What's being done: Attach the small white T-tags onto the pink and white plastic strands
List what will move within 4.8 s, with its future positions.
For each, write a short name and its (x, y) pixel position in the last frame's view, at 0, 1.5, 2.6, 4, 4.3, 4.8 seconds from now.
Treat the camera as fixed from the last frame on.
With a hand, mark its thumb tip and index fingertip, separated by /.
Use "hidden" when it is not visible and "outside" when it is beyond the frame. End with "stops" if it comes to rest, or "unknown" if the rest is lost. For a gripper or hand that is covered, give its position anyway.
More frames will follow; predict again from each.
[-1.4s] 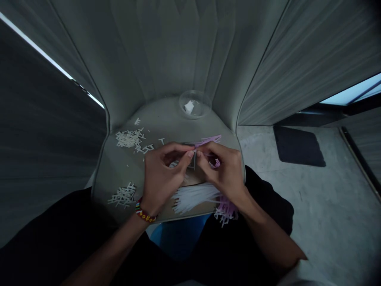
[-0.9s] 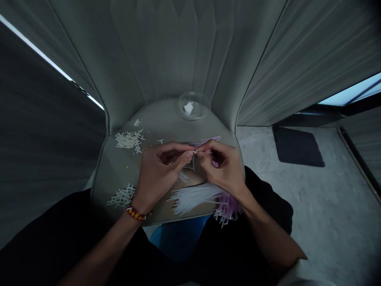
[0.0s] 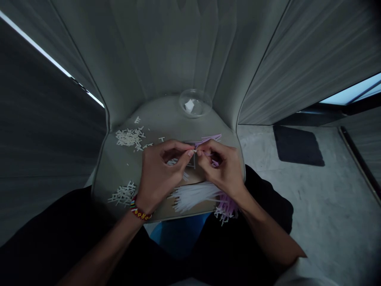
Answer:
small white T-tag: (195, 151) (194, 151) (186, 146) (192, 150) (194, 151) (193, 153)
left hand: (194, 152)/(196, 151) (191, 152)/(196, 151) (186, 147)/(189, 144) (196, 152)/(194, 147) (197, 152)/(196, 148) (196, 153)/(196, 151)
right hand: (198, 154)/(197, 158) (197, 155)/(194, 158) (196, 153)/(191, 151) (197, 153)/(198, 158) stops

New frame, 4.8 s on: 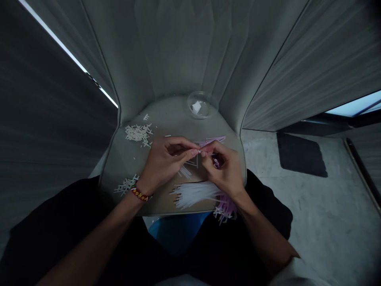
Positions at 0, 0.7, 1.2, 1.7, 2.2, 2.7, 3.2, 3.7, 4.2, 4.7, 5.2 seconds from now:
pink and white plastic strand: (199, 153) (199, 154) (199, 154) (195, 158) (191, 163) (187, 168) (186, 170) (186, 171) (185, 172) stops
small white T-tag: (199, 151) hidden hidden (193, 156) (189, 161) (186, 167) (185, 168) (184, 170) (184, 172) (184, 172) hidden
left hand: (202, 151)/(202, 149) (199, 150)/(200, 149) (199, 149)/(201, 150) (193, 155)/(197, 150) (190, 162)/(195, 156) (187, 168)/(192, 160) (185, 170)/(189, 163) (185, 172)/(190, 163) (186, 173)/(189, 167) stops
right hand: (201, 153)/(200, 158) (200, 154)/(198, 156) (201, 154)/(198, 155) (197, 160)/(196, 164) (193, 164)/(193, 169) (191, 169)/(189, 174) (189, 170)/(187, 175) (189, 171)/(188, 177) (188, 173)/(185, 178) stops

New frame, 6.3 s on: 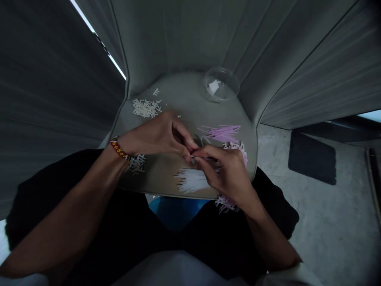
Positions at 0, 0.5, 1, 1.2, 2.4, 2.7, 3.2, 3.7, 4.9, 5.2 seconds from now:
pink and white plastic strand: (194, 159) (193, 159) (194, 158) (195, 158) (224, 128) (224, 128) (221, 132) (221, 132) (214, 135) (213, 138)
small white T-tag: hidden hidden hidden hidden (226, 122) (226, 124) hidden hidden (214, 133) (212, 137)
left hand: (195, 159)/(197, 152) (195, 160)/(198, 153) (197, 161)/(198, 153) (198, 160)/(198, 153) (227, 137)/(229, 111) (219, 134)/(233, 117) (219, 133)/(238, 123) (219, 128)/(229, 118) (212, 134)/(226, 126) (211, 136)/(228, 129)

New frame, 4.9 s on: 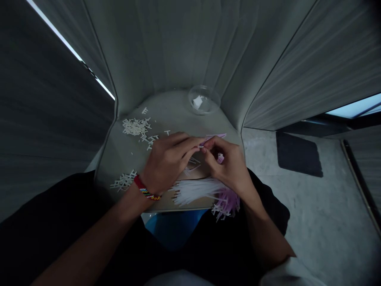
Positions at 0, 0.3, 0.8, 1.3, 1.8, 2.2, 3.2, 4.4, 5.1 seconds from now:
left hand: (199, 147)/(210, 140) (199, 149)/(212, 142) (198, 149)/(213, 145) (200, 150)/(207, 147) (199, 150)/(206, 147) (197, 151)/(199, 157) (196, 152)/(200, 156) (196, 155)/(197, 158) (194, 151)/(197, 155)
right hand: (203, 150)/(203, 153) (202, 153)/(201, 160) (202, 155)/(201, 163) (205, 151)/(211, 164) (205, 150)/(213, 165) (204, 153)/(210, 166) (204, 153)/(205, 164) (201, 154)/(201, 164) (203, 151)/(201, 161)

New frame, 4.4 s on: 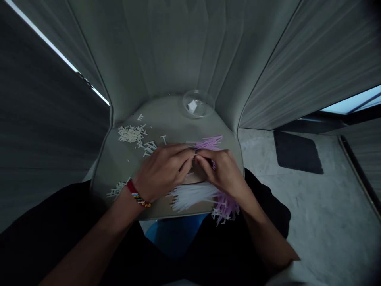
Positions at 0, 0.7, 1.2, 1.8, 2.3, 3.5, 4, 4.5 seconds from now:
pink and white plastic strand: (196, 155) (196, 154) (196, 154) (195, 155) (197, 153) (187, 142) (189, 136) (235, 119)
small white T-tag: (195, 154) (195, 153) (195, 153) (195, 155) (197, 152) (159, 119) (158, 123) hidden
left hand: (192, 159)/(193, 162) (190, 156)/(193, 159) (190, 158)/(193, 162) (192, 159)/(191, 164) (191, 155)/(196, 157) (172, 130)/(179, 130) (167, 125)/(156, 104) (61, 94)/(63, 78)
right hand: (197, 158)/(198, 168) (198, 155)/(197, 165) (198, 157)/(197, 166) (196, 157)/(197, 167) (200, 155)/(197, 166) (196, 151)/(191, 153) (215, 141)/(219, 157) (244, 111)/(237, 131)

